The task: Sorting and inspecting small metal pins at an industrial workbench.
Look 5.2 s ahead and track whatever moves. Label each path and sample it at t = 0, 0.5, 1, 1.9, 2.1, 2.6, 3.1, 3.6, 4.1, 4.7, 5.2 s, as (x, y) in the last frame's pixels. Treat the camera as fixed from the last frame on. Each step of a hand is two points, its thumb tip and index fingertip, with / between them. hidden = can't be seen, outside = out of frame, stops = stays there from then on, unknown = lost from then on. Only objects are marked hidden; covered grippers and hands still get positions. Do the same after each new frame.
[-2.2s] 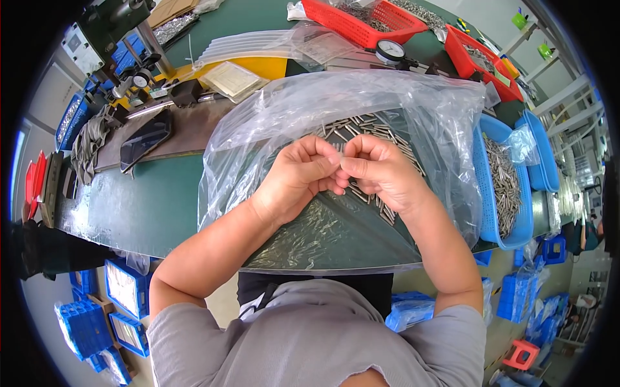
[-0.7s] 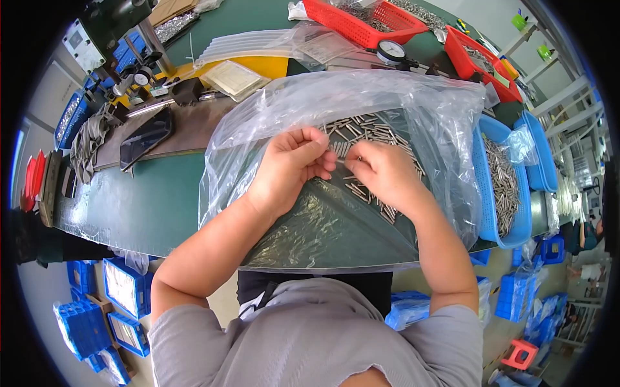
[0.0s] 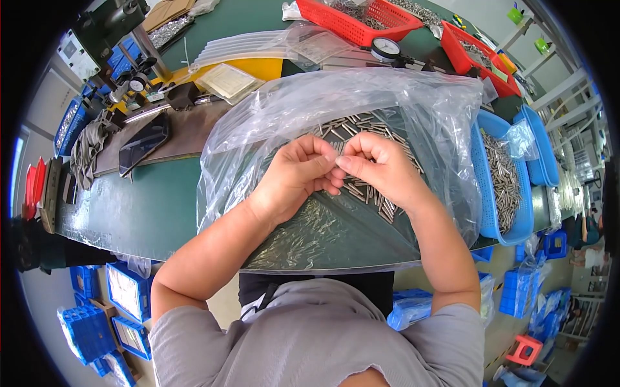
left hand: (330, 151)/(332, 154) (320, 150)/(323, 151) (323, 147)/(324, 148) (322, 139)/(325, 141) (318, 136)/(323, 139) (310, 128)/(316, 132) (312, 132)/(318, 136) (327, 144)/(333, 150) (329, 146)/(333, 149) (313, 133)/(318, 138) (314, 134)/(318, 138)
right hand: (343, 160)/(346, 161) (344, 158)/(348, 158) (512, 158)/(513, 156) (387, 217)/(382, 193) (367, 202)/(362, 182) (343, 175)/(344, 166) (332, 175)/(339, 167) (357, 148)/(351, 144) (350, 156)/(347, 151) (355, 147)/(354, 145) (338, 180)/(343, 172)

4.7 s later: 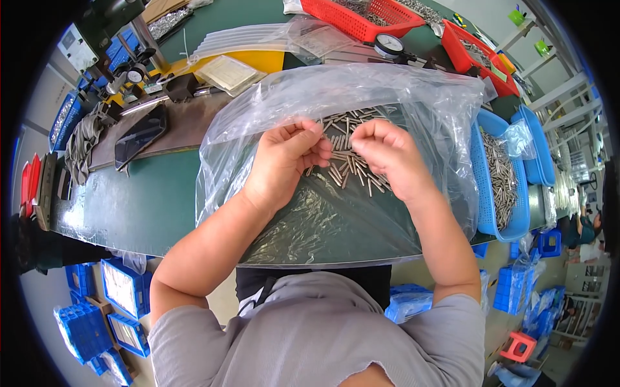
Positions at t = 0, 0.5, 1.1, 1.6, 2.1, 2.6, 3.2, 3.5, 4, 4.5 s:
small metal pin: hidden hidden hidden (359, 148) (349, 148) (343, 150) hidden hidden hidden hidden
small metal pin: hidden hidden hidden hidden hidden hidden hidden hidden (355, 142) (346, 153)
left hand: (317, 126)/(321, 131) (318, 127)/(322, 131) (320, 128)/(324, 132) (328, 136)/(331, 139) (333, 144)/(338, 145) (332, 142)/(337, 145) (323, 130)/(326, 134) (323, 131)/(327, 136) (333, 143)/(336, 144) (336, 145)/(338, 145)
right hand: (359, 141)/(357, 139) (340, 174)/(345, 166) (343, 171)/(350, 163) (364, 139)/(367, 138) (358, 142)/(359, 141) (352, 149)/(348, 148) (359, 168)/(356, 159) (355, 175)/(350, 167) (368, 137)/(361, 136) (356, 146)/(352, 144)

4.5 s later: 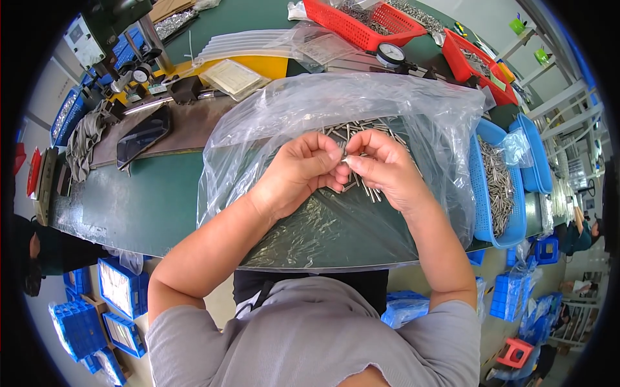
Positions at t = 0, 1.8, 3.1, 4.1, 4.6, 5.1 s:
right hand: (355, 154)/(351, 151) (353, 181)/(350, 167) (347, 155)/(345, 153) (348, 194)/(351, 185) (369, 153)/(364, 152) (352, 162)/(351, 161)

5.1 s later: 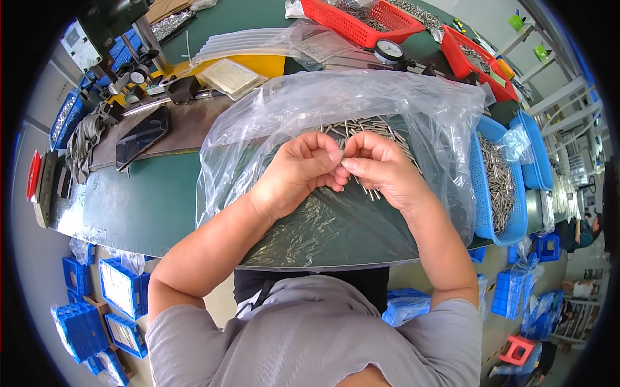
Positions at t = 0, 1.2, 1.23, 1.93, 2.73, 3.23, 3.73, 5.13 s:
left hand: (336, 151)/(337, 153) (327, 142)/(330, 145) (328, 144)/(332, 147) (335, 151)/(337, 150) (318, 134)/(323, 137) (316, 133)/(319, 137) (318, 134)/(321, 139) (333, 150)/(335, 152)
right hand: (351, 160)/(350, 159) (355, 155)/(355, 153) (360, 150)/(358, 148) (362, 150)/(357, 146) (385, 125)/(378, 124) (345, 176)/(340, 167) (344, 177)/(341, 171) (355, 152)/(357, 151)

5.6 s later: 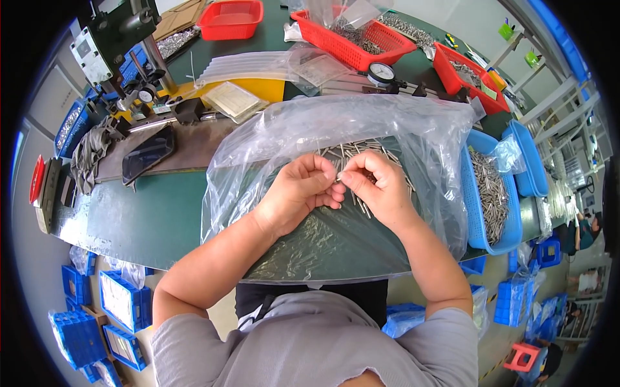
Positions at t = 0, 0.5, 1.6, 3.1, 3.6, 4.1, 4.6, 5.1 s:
left hand: (331, 172)/(333, 172) (329, 171)/(330, 173) (317, 157)/(320, 161) (315, 157)/(319, 162) (323, 163)/(325, 167) (332, 176)/(333, 177) (329, 171)/(329, 172) (319, 160)/(321, 164)
right hand: (345, 174)/(351, 173) (347, 171)/(350, 174) (341, 205)/(343, 200) (332, 200)/(339, 194) (351, 178)/(353, 178) (338, 184)/(342, 185) (341, 184)/(344, 183) (500, 165)/(503, 165)

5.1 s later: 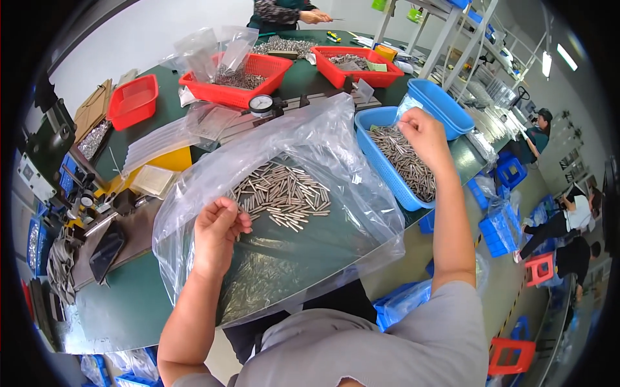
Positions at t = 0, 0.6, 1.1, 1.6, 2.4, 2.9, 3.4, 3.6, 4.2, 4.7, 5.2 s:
small metal pin: hidden hidden hidden hidden hidden (248, 201) (248, 216) (245, 212) hidden hidden hidden
left hand: (232, 203)/(235, 206) (212, 200)/(217, 199) (202, 199)/(204, 198) (219, 201)/(221, 203) (228, 203)/(234, 204) (235, 207)/(241, 207) (239, 210)/(244, 212) (236, 208)/(243, 210) (223, 204)/(230, 203) stops
right hand: (399, 126)/(403, 125) (291, 200)/(284, 193) (244, 237)/(237, 232) (274, 216)/(266, 212) (258, 207)/(257, 202) (254, 194)/(252, 192) (251, 209)/(252, 207) (249, 209)/(249, 210) (264, 180)/(259, 181) (254, 214)/(256, 207) (259, 216)/(260, 210)

